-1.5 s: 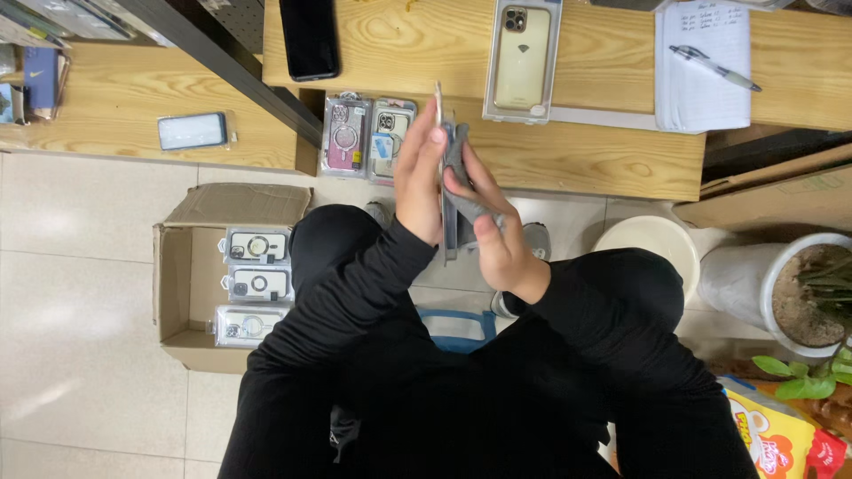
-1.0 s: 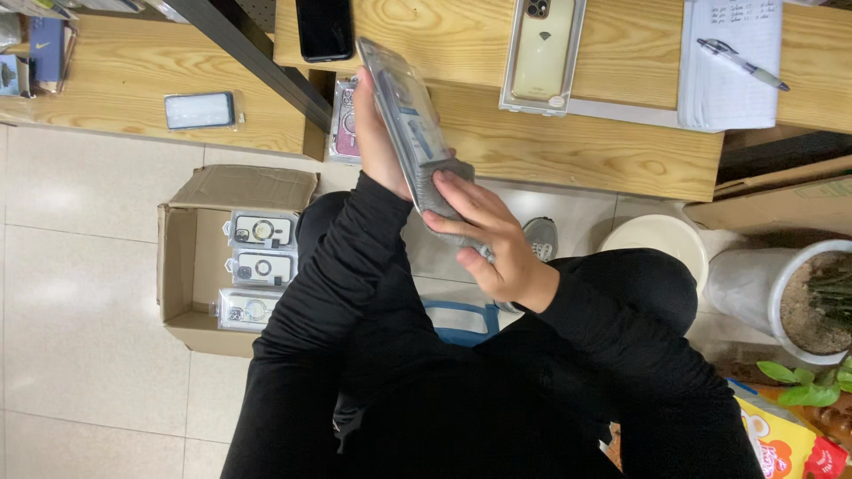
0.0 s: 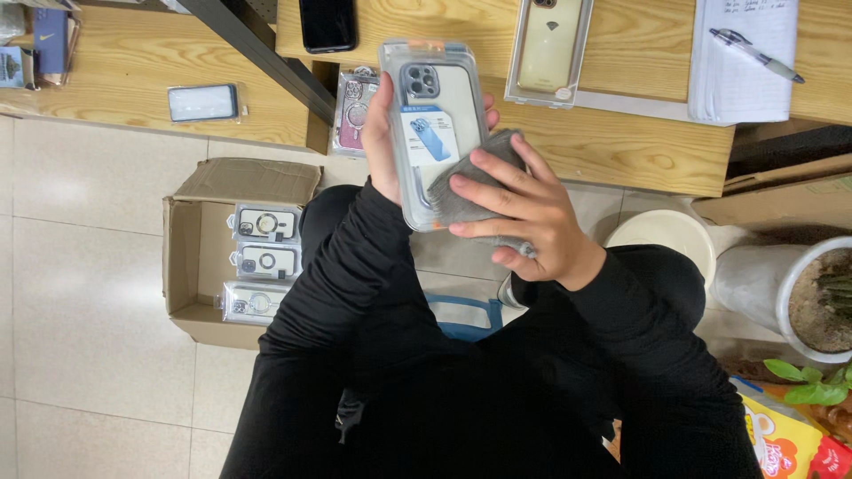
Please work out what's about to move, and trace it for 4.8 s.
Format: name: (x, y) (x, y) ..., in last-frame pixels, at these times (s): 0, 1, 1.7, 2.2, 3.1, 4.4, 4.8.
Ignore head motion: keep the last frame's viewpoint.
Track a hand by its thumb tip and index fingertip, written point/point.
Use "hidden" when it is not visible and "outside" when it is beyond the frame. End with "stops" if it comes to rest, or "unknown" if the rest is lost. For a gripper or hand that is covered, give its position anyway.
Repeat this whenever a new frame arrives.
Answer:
clear blue-edged phone case in SULADA package: (437, 133) (419, 136) (377, 100) (467, 147) (370, 89) (532, 169) (524, 176)
gray cleaning cloth: (482, 186) (469, 195) (520, 188) (560, 149) (498, 199) (613, 164) (615, 167)
left hand: (386, 83)/(469, 88) (358, 91)/(436, 86) (318, 116)/(379, 30) (421, 143)/(472, 129) (317, 136)/(334, 38) (537, 218)/(555, 127) (528, 223)/(550, 133)
right hand: (500, 261)/(451, 236) (505, 270)/(458, 218) (564, 185)/(512, 156) (611, 150)/(539, 102) (561, 184)/(505, 147) (698, 154)/(605, 115) (702, 182)/(584, 146)

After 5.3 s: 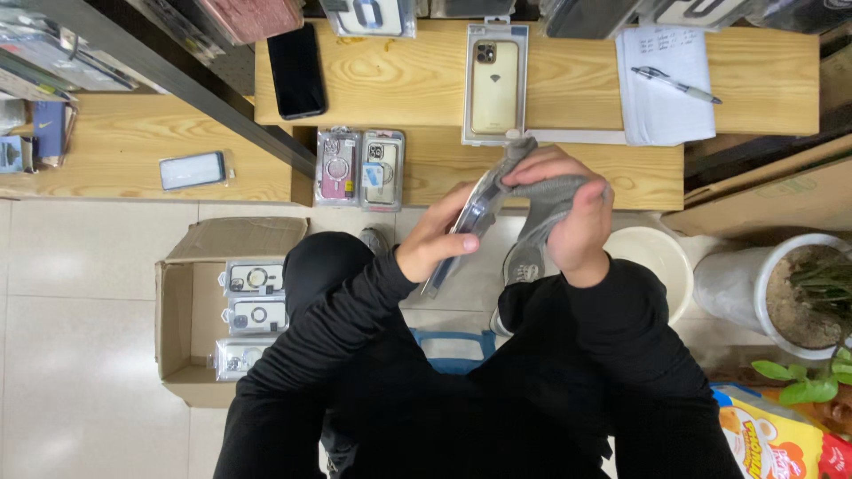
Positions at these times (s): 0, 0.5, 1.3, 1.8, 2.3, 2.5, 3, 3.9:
clear blue-edged phone case in SULADA package: (473, 213) (476, 221) (484, 214) (465, 229) (452, 246) (454, 248) (440, 217) (377, 157)
gray cleaning cloth: (543, 202) (541, 211) (539, 212) (566, 163) (520, 193) (512, 195) (554, 175) (417, 243)
left hand: (480, 251)/(505, 181) (489, 255)/(503, 183) (489, 254)/(497, 179) (465, 226)/(497, 212) (433, 225)/(491, 237) (438, 231)/(491, 238) (399, 183)/(482, 182) (320, 139)/(398, 115)
right hand: (614, 191)/(519, 186) (594, 214)/(508, 204) (598, 216)/(511, 194) (652, 140)/(578, 126) (595, 243)/(489, 207) (574, 250)/(479, 211) (631, 168)/(590, 132) (417, 307)/(384, 273)

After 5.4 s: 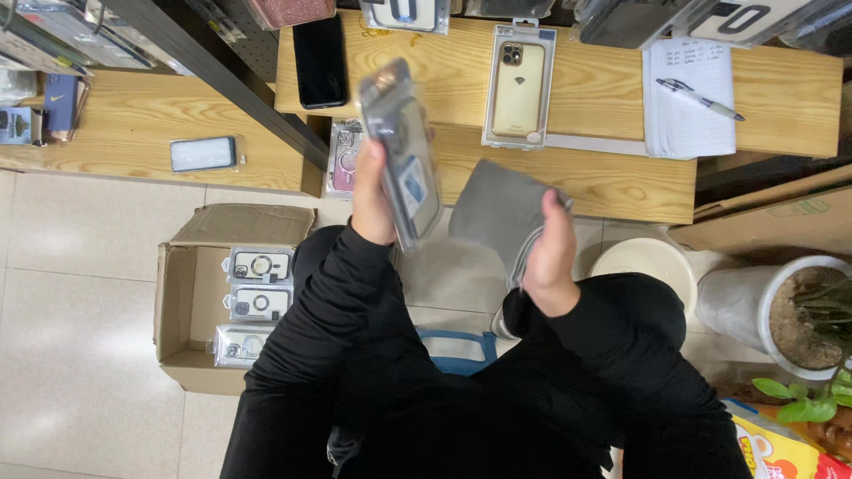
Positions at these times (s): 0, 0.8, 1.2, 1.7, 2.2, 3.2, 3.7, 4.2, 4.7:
clear blue-edged phone case in SULADA package: (402, 156) (489, 220) (500, 225) (451, 176) (449, 164) (378, 199) (378, 209) (411, 195) (409, 166)
gray cleaning cloth: (503, 216) (532, 200) (564, 195) (511, 207) (511, 200) (467, 256) (472, 258) (499, 239) (499, 198)
left hand: (384, 149)/(405, 107) (506, 237)/(519, 206) (492, 246)/(524, 189) (400, 164)/(435, 186) (389, 144)/(429, 154) (416, 265)/(357, 149) (452, 268)/(388, 135) (416, 263)/(393, 153) (402, 136)/(385, 110)
right hand: (547, 203)/(548, 190) (544, 250)/(502, 208) (593, 180)/(549, 148) (522, 187)/(507, 189) (511, 183)/(490, 165) (499, 221)/(457, 211) (504, 216)/(458, 209) (528, 192)/(481, 184) (511, 271)/(487, 219)

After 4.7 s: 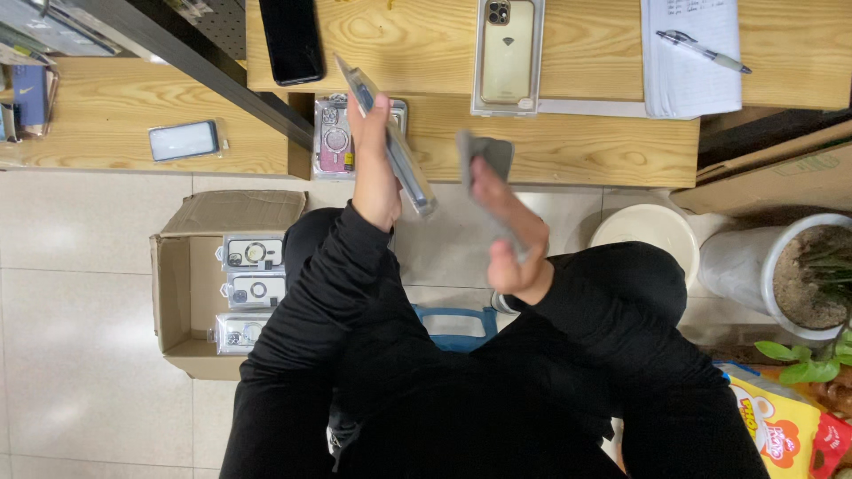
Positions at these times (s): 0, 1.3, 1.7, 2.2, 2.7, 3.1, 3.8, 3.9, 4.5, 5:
clear blue-edged phone case in SULADA package: (393, 140) (505, 187) (450, 123) (506, 162) (546, 224) (529, 193) (485, 174) (477, 182) (425, 148) (475, 214)
gray cleaning cloth: (487, 170) (581, 123) (453, 220) (516, 175) (562, 138) (578, 124) (545, 178) (539, 180) (448, 217) (493, 155)
left hand: (381, 106)/(363, 79) (507, 262)/(516, 157) (456, 161)/(443, 102) (510, 269)/(498, 137) (501, 300)/(552, 208) (495, 277)/(527, 175) (434, 151)/(425, 114) (439, 143)/(451, 120) (365, 116)/(435, 104) (434, 150)/(470, 153)
right hand: (502, 248)/(475, 194) (634, 124)/(617, 127) (474, 285)/(444, 230) (530, 258)/(503, 192) (633, 127)/(592, 102) (617, 138)/(546, 117) (542, 128)/(522, 136) (521, 134)/(512, 146) (417, 305)/(388, 243) (451, 225)/(446, 161)

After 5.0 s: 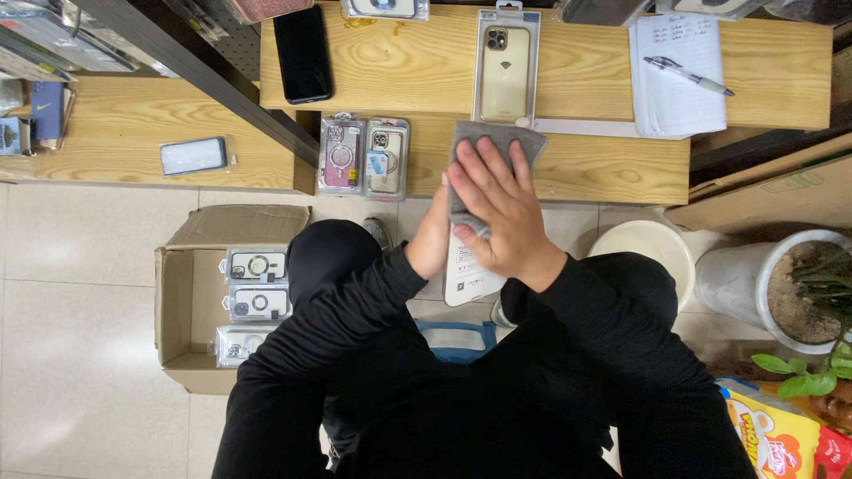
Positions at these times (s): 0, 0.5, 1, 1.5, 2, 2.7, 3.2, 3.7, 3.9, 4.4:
clear blue-edged phone case in SULADA package: (475, 224) (467, 190) (442, 176) (488, 231) (473, 196) (478, 218) (390, 143) (455, 188) (464, 219) (481, 228)
gray cleaning cloth: (493, 166) (541, 154) (449, 200) (481, 146) (550, 132) (520, 149) (425, 234) (461, 202) (481, 177) (503, 156)
left hand: (437, 163)/(471, 167) (424, 141)/(481, 152) (395, 143)/(441, 130) (463, 192)/(493, 172) (439, 164)/(466, 135) (444, 182)/(474, 154) (352, 124)/(378, 88) (409, 145)/(457, 147) (433, 170)/(469, 169) (458, 192)/(490, 169)
right hand: (453, 233)/(448, 172) (579, 151)/(545, 153) (431, 269)/(412, 205) (489, 159)/(484, 109) (589, 120)/(561, 113) (541, 162)/(525, 113) (415, 316)/(386, 257) (426, 275)/(419, 208) (443, 244)/(439, 179) (502, 173)/(501, 123)

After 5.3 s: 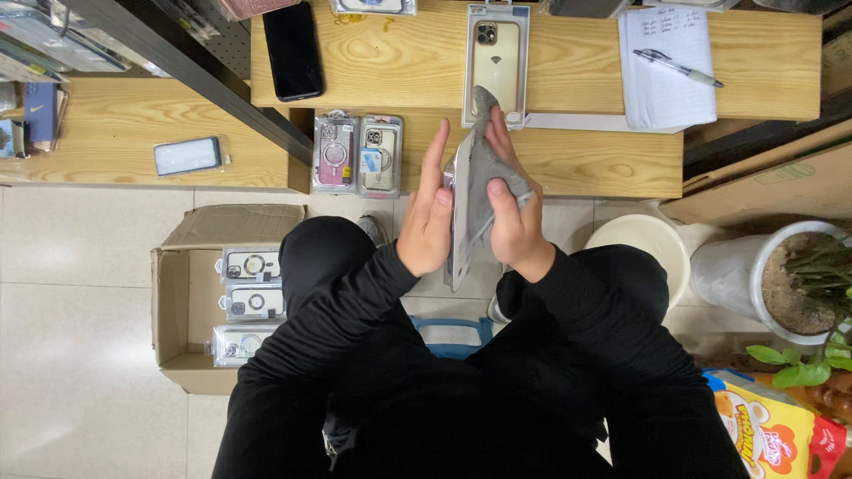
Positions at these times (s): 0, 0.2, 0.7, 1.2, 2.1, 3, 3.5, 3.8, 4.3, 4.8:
clear blue-edged phone case in SULADA package: (461, 206) (462, 202) (459, 214) (424, 147) (492, 206) (413, 138) (442, 116) (459, 119) (455, 114) (492, 62)
gray cleaning cloth: (490, 166) (493, 165) (475, 168) (437, 224) (515, 175) (453, 266) (484, 240) (487, 235) (495, 244) (521, 180)
left hand: (443, 193)/(443, 127) (437, 195)/(443, 128) (435, 178)/(447, 142) (362, 116)/(392, 104) (490, 218)/(460, 145) (446, 143)/(346, 93) (408, 162)/(369, 90) (430, 184)/(372, 98) (460, 173)/(405, 95) (522, 142)/(494, 52)
right hand: (494, 183)/(489, 131) (496, 175)/(492, 127) (447, 228)/(435, 175) (422, 289)/(389, 248) (529, 189)/(499, 143) (447, 234)/(451, 232) (486, 202)/(483, 191) (489, 197)/(486, 189) (482, 203)/(482, 193) (517, 133)/(511, 131)

